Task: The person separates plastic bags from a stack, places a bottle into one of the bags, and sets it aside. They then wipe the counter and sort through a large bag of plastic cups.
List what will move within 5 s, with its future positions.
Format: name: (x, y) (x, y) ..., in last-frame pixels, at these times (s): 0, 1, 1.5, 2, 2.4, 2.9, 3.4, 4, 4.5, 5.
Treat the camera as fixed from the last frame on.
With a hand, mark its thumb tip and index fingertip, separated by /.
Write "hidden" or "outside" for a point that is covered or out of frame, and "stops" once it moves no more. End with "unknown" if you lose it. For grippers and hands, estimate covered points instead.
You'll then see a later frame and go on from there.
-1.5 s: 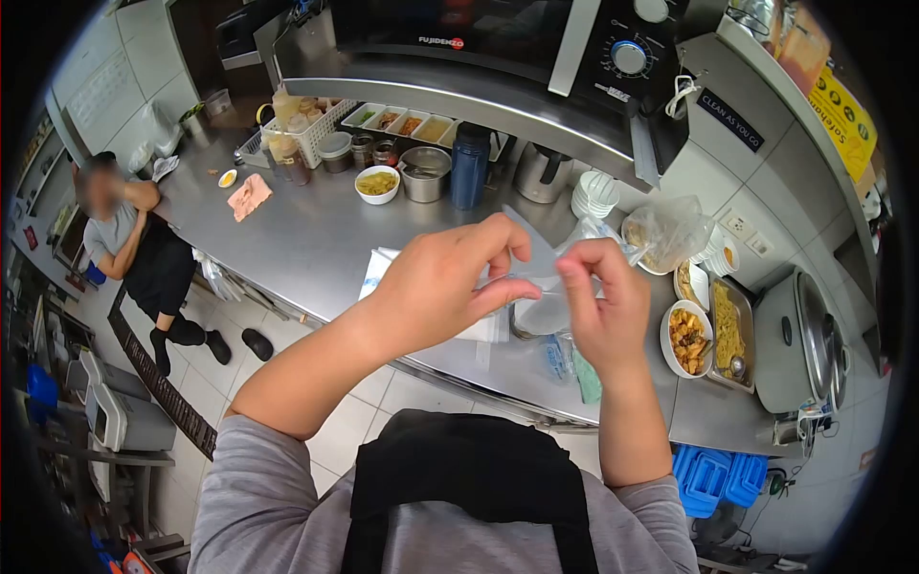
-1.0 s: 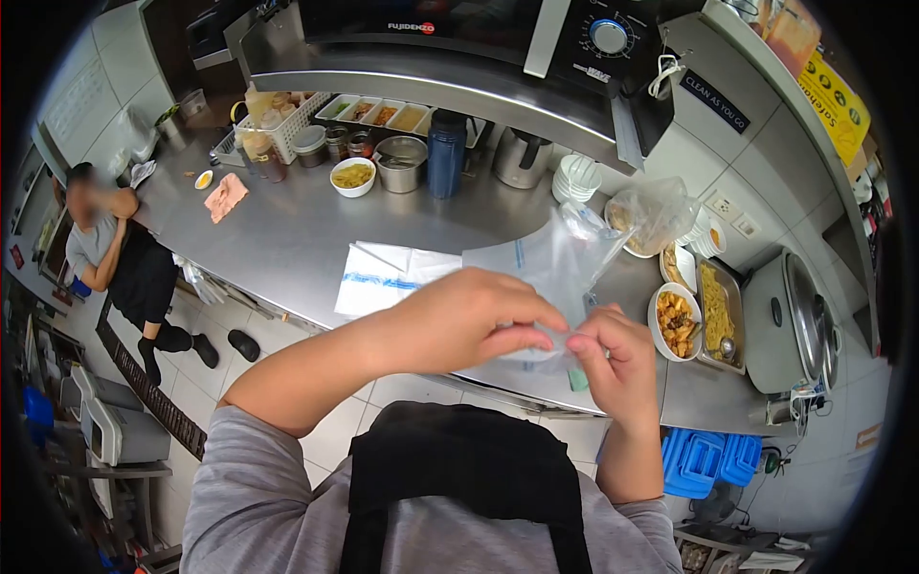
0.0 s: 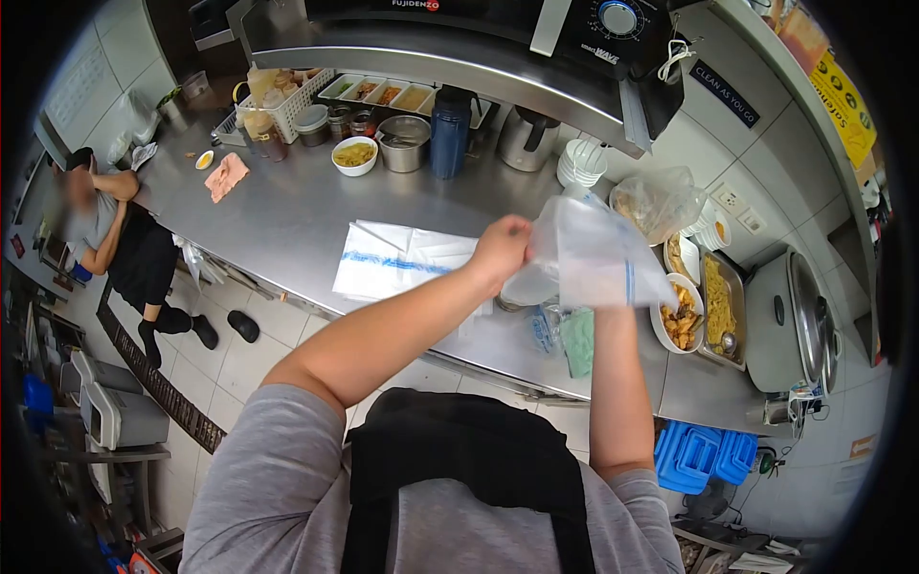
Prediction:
clear plastic bag with blue print: (600, 258) (559, 248) (564, 246) (564, 246) (564, 246) (564, 246) (564, 246) (564, 246) hidden hidden
clear plastic bag with blue print: hidden hidden (416, 268) (503, 317) (505, 325) (521, 346) (528, 356) (585, 259) (559, 250) (586, 258)
clear plastic bag with blue print: hidden hidden hidden hidden hidden hidden hidden hidden (421, 270) (542, 207)
green cloth: (577, 342) (577, 342) (577, 330) (608, 349) stops
left hand: (535, 224)/(539, 230) (503, 244)/(496, 229) (455, 286)/(450, 271) (467, 309)/(467, 313) (504, 333)/(508, 306) (514, 335)/(532, 314) (534, 320)/(545, 315) (561, 183)/(573, 189) (481, 252)/(478, 254) (454, 207)/(460, 195)
right hand: (600, 237)/(583, 231) (575, 268)/(564, 262) (578, 341)/(598, 323) (543, 321)/(568, 285) (522, 315)/(521, 304) (535, 327)/(547, 336) (583, 314)/(590, 333) (608, 208)/(603, 203) (554, 274)/(549, 278) (593, 252)/(649, 202)

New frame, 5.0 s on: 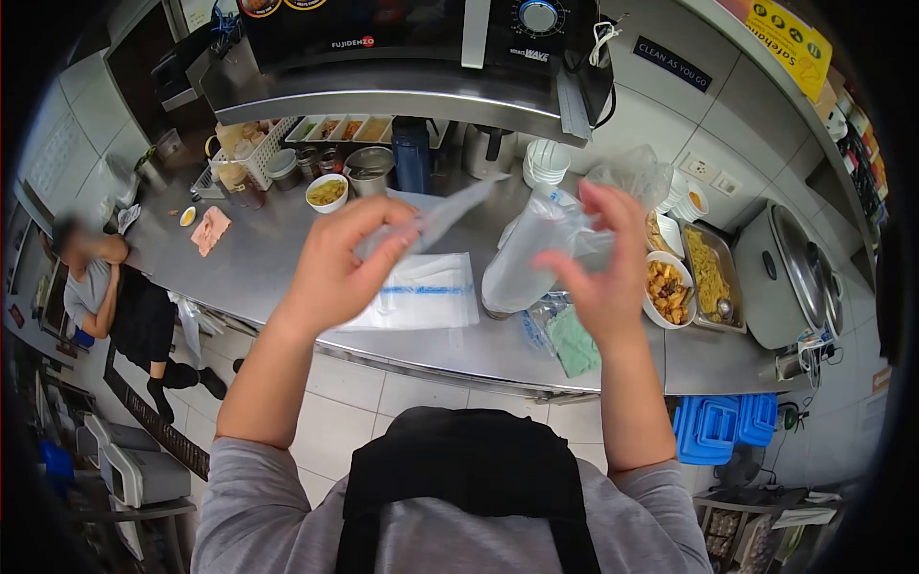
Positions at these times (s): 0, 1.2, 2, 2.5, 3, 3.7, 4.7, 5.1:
clear plastic bag with blue print: (431, 215) (530, 262) (523, 252) (525, 241) stops
clear plastic bag with blue print: hidden hidden hidden (397, 287) (450, 308) (308, 327) (541, 265) (543, 306)
left hand: (402, 228)/(406, 217) (502, 224)/(513, 226) (480, 280)/(474, 274) (442, 296)/(437, 295) (433, 306)/(431, 311) (459, 306)/(464, 301) (505, 178)/(524, 182) (531, 312)/(530, 319)
right hand: (539, 245)/(581, 186) (565, 223)/(559, 220) (537, 271)/(533, 268) (573, 351)/(581, 343) (487, 320)/(498, 292) (488, 301)/(495, 315) (630, 192)/(620, 199) (619, 222)/(610, 226)

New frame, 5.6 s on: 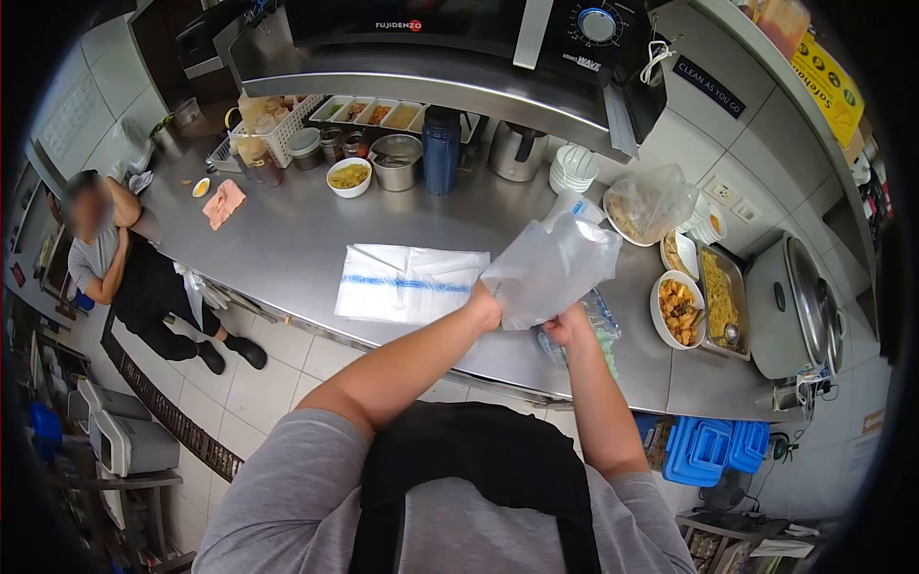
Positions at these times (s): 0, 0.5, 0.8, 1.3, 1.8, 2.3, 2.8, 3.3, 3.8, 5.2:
clear plastic bag with blue print: (551, 267) (598, 243) (598, 243) (598, 243) (598, 243) hidden hidden hidden hidden hidden
clear plastic bag with blue print: hidden (468, 280) (515, 280) (555, 309) (636, 340) (567, 258) (564, 263) (561, 250) stops
clear plastic bag with blue print: hidden hidden hidden hidden hidden hidden hidden (415, 285) (485, 319) (484, 378)
green cloth: (609, 359) (609, 359) (609, 359) (609, 359) (609, 359) (609, 359) (609, 359) (583, 350) (585, 369) (585, 369)
left hand: (526, 267)/(534, 264) (474, 236)/(477, 236) (502, 247)/(509, 229) (540, 270)/(560, 241) (571, 286)/(554, 348) (513, 271)/(522, 273) (505, 273)/(513, 280) (453, 296)/(450, 294) (450, 312)/(455, 314) (472, 343)/(493, 323)
right hand: (553, 276)/(545, 278) (589, 273)/(587, 275) (546, 250)/(555, 235) (570, 258)/(577, 267) (686, 282)/(665, 298) (556, 277)/(552, 276) (560, 278)/(553, 276) (580, 366)/(591, 363) (524, 338)/(529, 296) (505, 334)/(520, 343)

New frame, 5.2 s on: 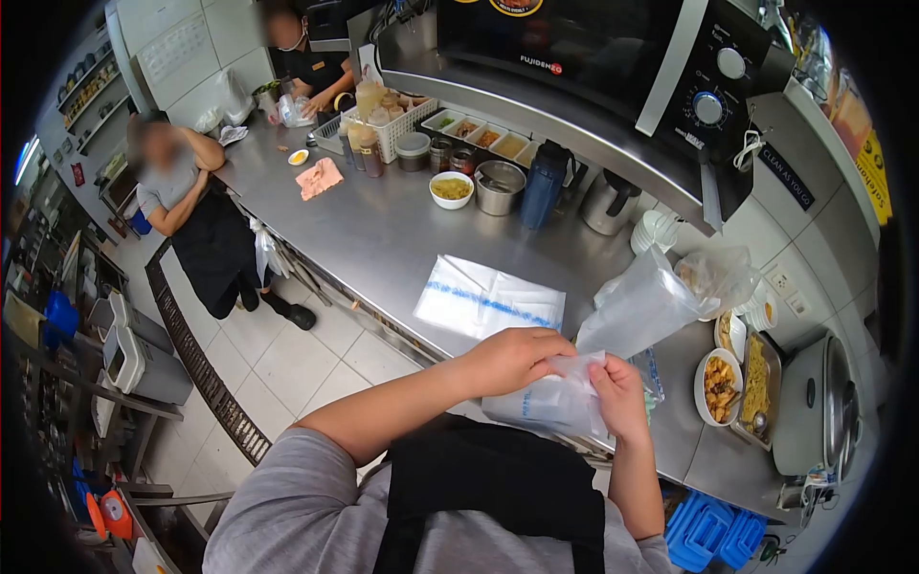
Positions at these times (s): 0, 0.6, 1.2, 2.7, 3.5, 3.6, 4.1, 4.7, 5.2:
clear plastic bag with blue print: (553, 399) (591, 415) (558, 413) (631, 420) (667, 325) (638, 312) (613, 312) stops
clear plastic bag with blue print: hidden hidden hidden hidden hidden hidden (557, 311) (504, 288) (506, 268)
left hand: (551, 365)/(575, 350) (564, 377)/(592, 385) (588, 373)/(605, 371) (662, 384)/(662, 370) (642, 271)/(648, 270) (607, 297)/(611, 294) (560, 303)/(556, 301) (450, 275)/(423, 257) (287, 258)/(295, 255)
right hand: (580, 364)/(590, 375) (614, 369)/(613, 379) (616, 368)/(622, 370) (709, 338)/(691, 359) (682, 293)/(670, 287) (645, 307)/(636, 302) (654, 347)/(650, 346) (550, 351)/(556, 351) (244, 288)/(243, 284)

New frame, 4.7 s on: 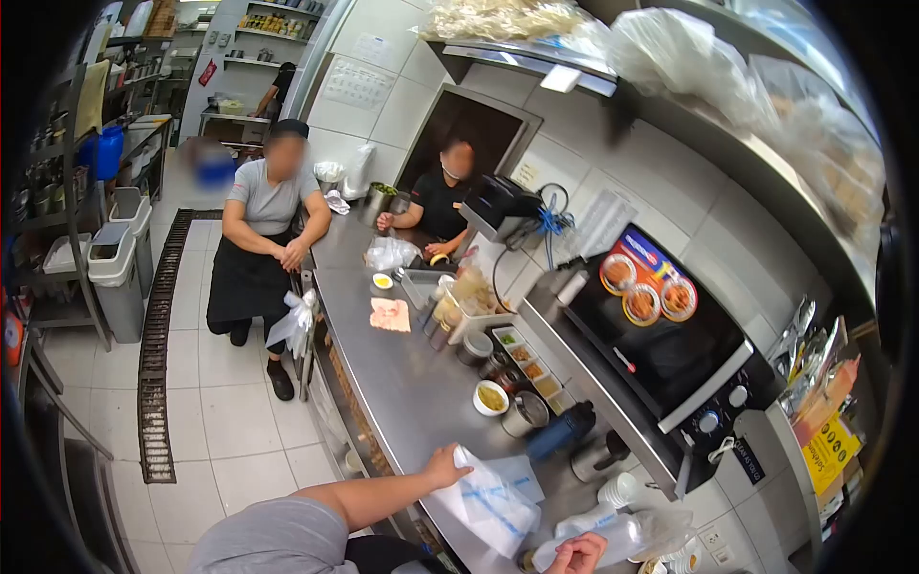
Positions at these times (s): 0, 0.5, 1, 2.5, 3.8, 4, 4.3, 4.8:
large clear bag of plastic cups: (389, 254) (389, 254) (389, 254) (391, 245) (392, 345) (393, 337) (392, 342) (394, 347)
left hand: (469, 466)/(452, 440) (348, 369)/(353, 370) (321, 283)/(323, 285) (388, 248)/(388, 247) (349, 322)/(359, 320) (356, 329)/(379, 321) (356, 333)/(387, 325) (350, 322)/(376, 318)
right hand: (565, 544)/(570, 545) (347, 392)/(352, 390) (347, 356)/(353, 347) (362, 314)/(373, 315) (381, 345)/(408, 342) (394, 340)/(417, 328) (409, 339)/(428, 335) (379, 329)/(388, 320)

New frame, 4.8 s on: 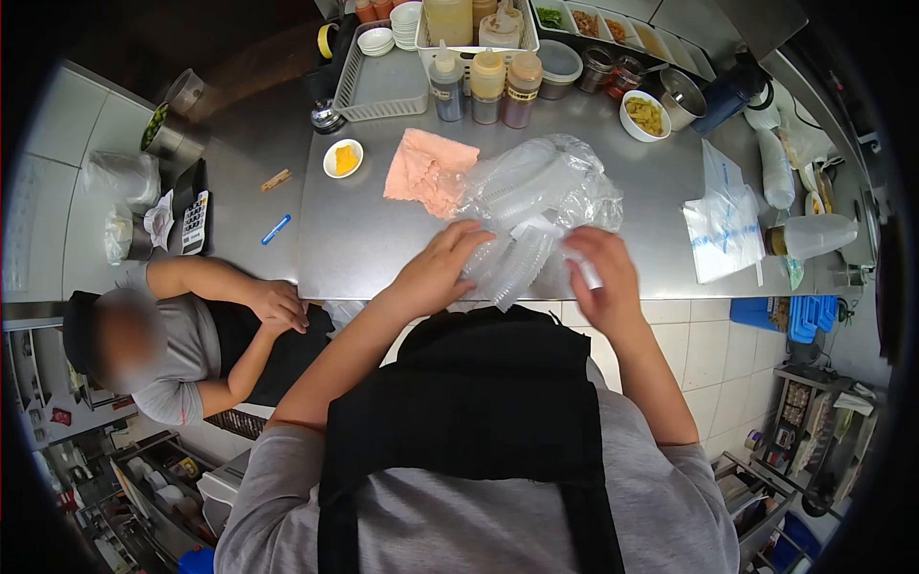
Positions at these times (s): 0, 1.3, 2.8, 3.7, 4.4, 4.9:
large clear bag of plastic cups: (538, 212) (531, 220) (530, 228) (528, 230) (523, 225) (530, 210)
white paper slip: (582, 264) (653, 178) (633, 211) (635, 221) (614, 217) (620, 195)
left hand: (476, 285)/(493, 234) (487, 274)/(537, 258) (483, 291)/(502, 246) (508, 289)/(526, 240) (523, 278)/(544, 229) (496, 245)/(496, 194)
right hand: (569, 268)/(563, 243) (654, 188)/(640, 185) (629, 221)/(613, 222) (626, 231)/(609, 238) (615, 228)/(595, 238) (614, 205)/(601, 198)

